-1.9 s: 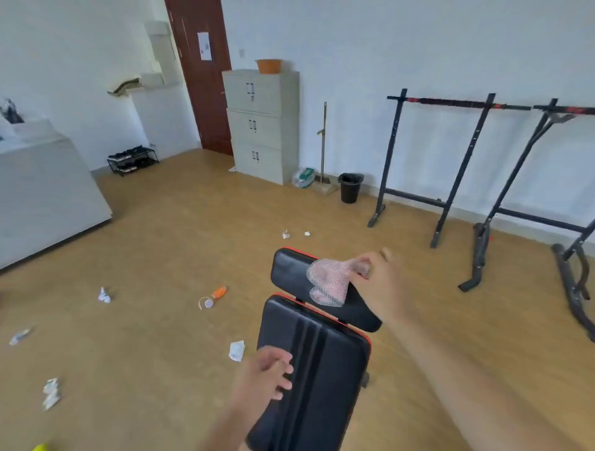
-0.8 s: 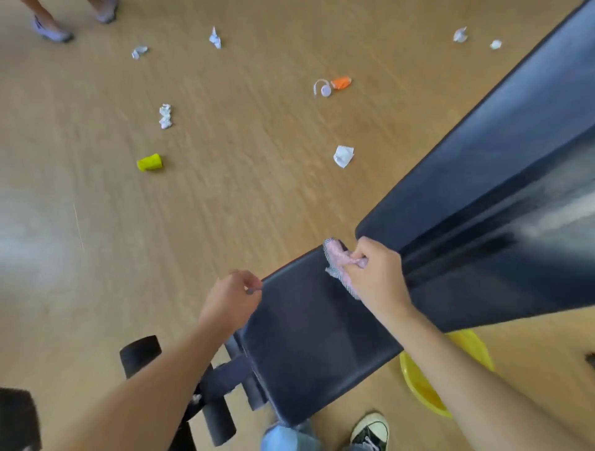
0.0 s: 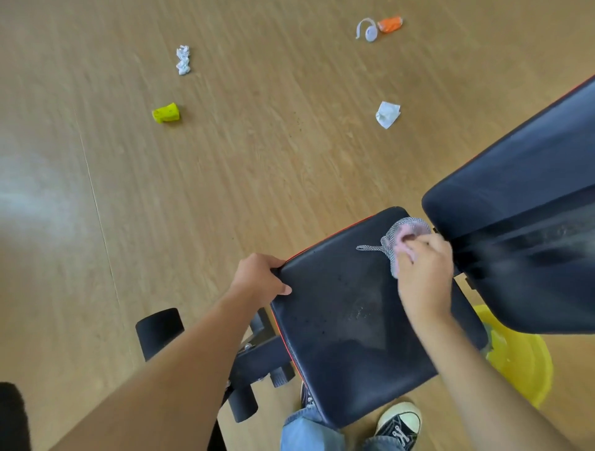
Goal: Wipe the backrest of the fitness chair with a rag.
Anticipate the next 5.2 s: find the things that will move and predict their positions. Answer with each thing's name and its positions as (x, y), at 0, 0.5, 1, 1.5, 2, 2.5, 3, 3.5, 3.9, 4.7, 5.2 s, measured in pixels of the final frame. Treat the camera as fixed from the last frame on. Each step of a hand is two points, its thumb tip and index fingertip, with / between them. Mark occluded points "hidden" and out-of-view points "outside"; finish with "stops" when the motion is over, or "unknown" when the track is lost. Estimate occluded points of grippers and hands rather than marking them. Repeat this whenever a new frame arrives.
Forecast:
pink mesh rag: (402, 240) (343, 268) (284, 292) (310, 250) (392, 231) (421, 244) (441, 258) (318, 260) (304, 243) (382, 233) (428, 264)
left hand: (286, 289)/(290, 268) (281, 289)/(288, 264) (269, 281)/(290, 266) (265, 286)/(282, 272) (267, 288)/(278, 268) (266, 288)/(278, 269) (266, 288)/(280, 270) (267, 286)/(279, 267) (256, 275)/(281, 272) (281, 291)/(280, 272) (281, 288)/(281, 273)
right hand: (413, 253)/(405, 250) (353, 280)/(343, 283) (305, 304)/(290, 306) (332, 258)/(323, 251) (407, 239)/(400, 239) (436, 255)/(427, 249) (448, 269)/(443, 273) (326, 268)/(320, 274) (316, 250)/(309, 250) (397, 235)/(396, 242) (431, 275)/(427, 274)

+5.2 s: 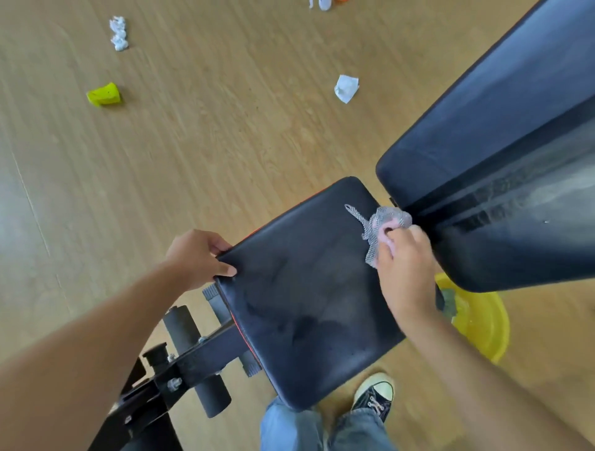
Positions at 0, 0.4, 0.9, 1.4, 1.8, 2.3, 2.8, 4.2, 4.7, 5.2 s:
pink mesh rag: (384, 231) (401, 250) (390, 297) (380, 304) (430, 277) (393, 316) (346, 343) (332, 273) (284, 382) (325, 284)
right hand: (388, 242)/(384, 241) (407, 261)/(406, 267) (390, 310)/(382, 311) (382, 323)/(375, 311) (425, 293)/(420, 283) (393, 336)/(388, 331) (351, 358)/(345, 361) (347, 294)/(334, 290) (312, 374)/(314, 393) (355, 291)/(336, 293)

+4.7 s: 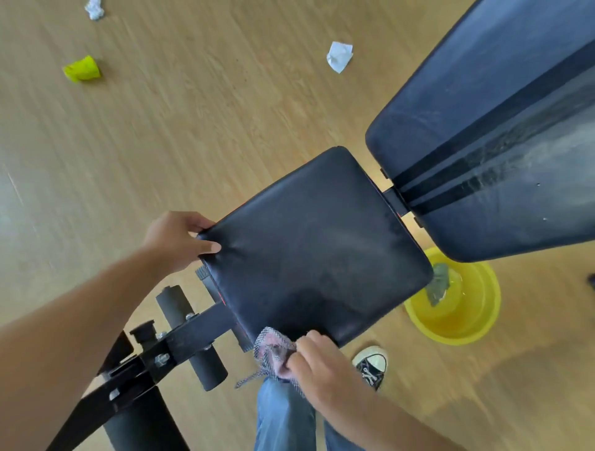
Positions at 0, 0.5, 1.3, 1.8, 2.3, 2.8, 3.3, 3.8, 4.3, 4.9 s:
pink mesh rag: (274, 355) (314, 259) (208, 221) (211, 226) (212, 220) (356, 158) (356, 167) (408, 238) (343, 340) (361, 331)
right hand: (303, 347)/(305, 364) (344, 264)/(325, 267) (234, 222)/(221, 233) (236, 220)/(227, 229) (240, 219)/(226, 225) (370, 161)/(366, 152) (366, 181)/(371, 179) (406, 230)/(428, 245) (340, 331)/(347, 364) (368, 306)/(371, 334)

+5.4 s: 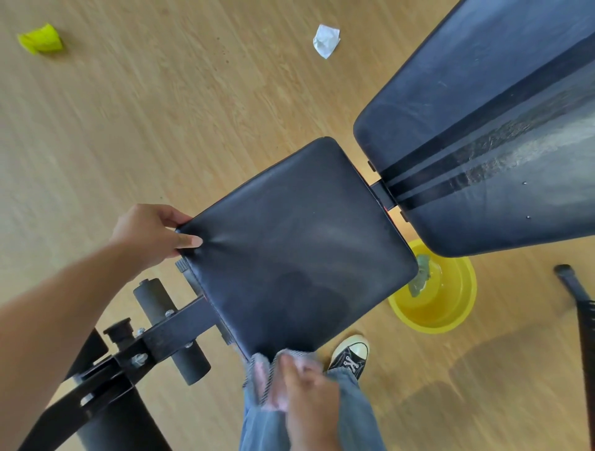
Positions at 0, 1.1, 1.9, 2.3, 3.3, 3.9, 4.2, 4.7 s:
pink mesh rag: (277, 378) (283, 381) (176, 277) (174, 291) (194, 309) (216, 206) (192, 275) (233, 229)
left hand: (202, 242)/(194, 227) (200, 242)/(193, 228) (190, 235)/(191, 226) (185, 236)/(190, 224) (197, 247)/(190, 231) (170, 232)/(192, 225) (176, 234)/(196, 230) (190, 219)/(188, 226)
right hand: (275, 355)/(277, 392) (286, 350)/(291, 395) (194, 274)/(195, 266) (191, 274)/(204, 281) (224, 302)/(217, 319) (254, 213)/(243, 211) (216, 272)/(210, 270) (255, 244)/(246, 251)

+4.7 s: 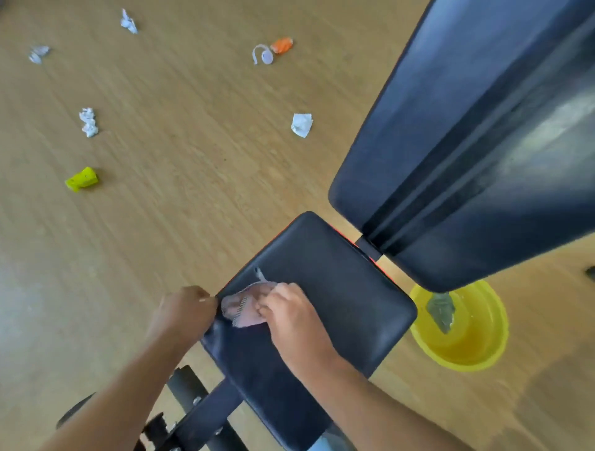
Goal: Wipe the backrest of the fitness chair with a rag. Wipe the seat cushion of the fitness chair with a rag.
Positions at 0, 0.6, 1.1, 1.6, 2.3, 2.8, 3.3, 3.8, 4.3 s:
pink mesh rag: (246, 304) outside outside outside outside outside outside outside outside
left hand: (209, 303)/(208, 309) outside outside outside outside outside outside outside outside
right hand: (267, 314)/(260, 322) outside outside outside outside outside outside outside outside

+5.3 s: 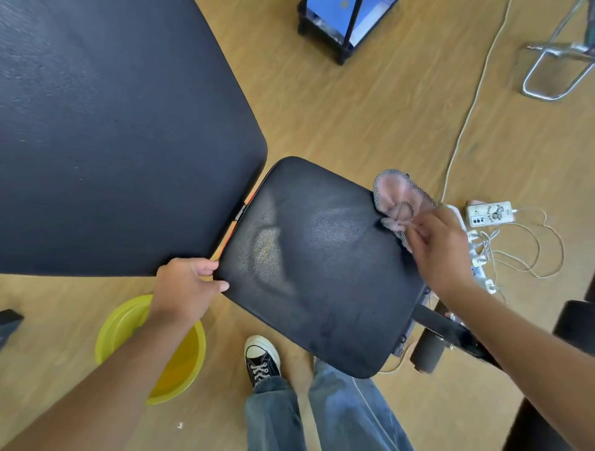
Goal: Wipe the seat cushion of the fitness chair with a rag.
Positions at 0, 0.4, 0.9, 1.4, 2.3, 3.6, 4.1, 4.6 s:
pink mesh rag: (401, 203) (345, 353) (343, 355) (380, 277) (355, 303) (310, 348) (326, 277) (310, 257)
right hand: (413, 224)/(409, 229) (366, 340)/(365, 341) (365, 354)/(363, 357) (398, 302)/(393, 313) (392, 304)/(386, 310) (339, 352)/(342, 358) (353, 296)/(353, 305) (333, 280)/(333, 290)

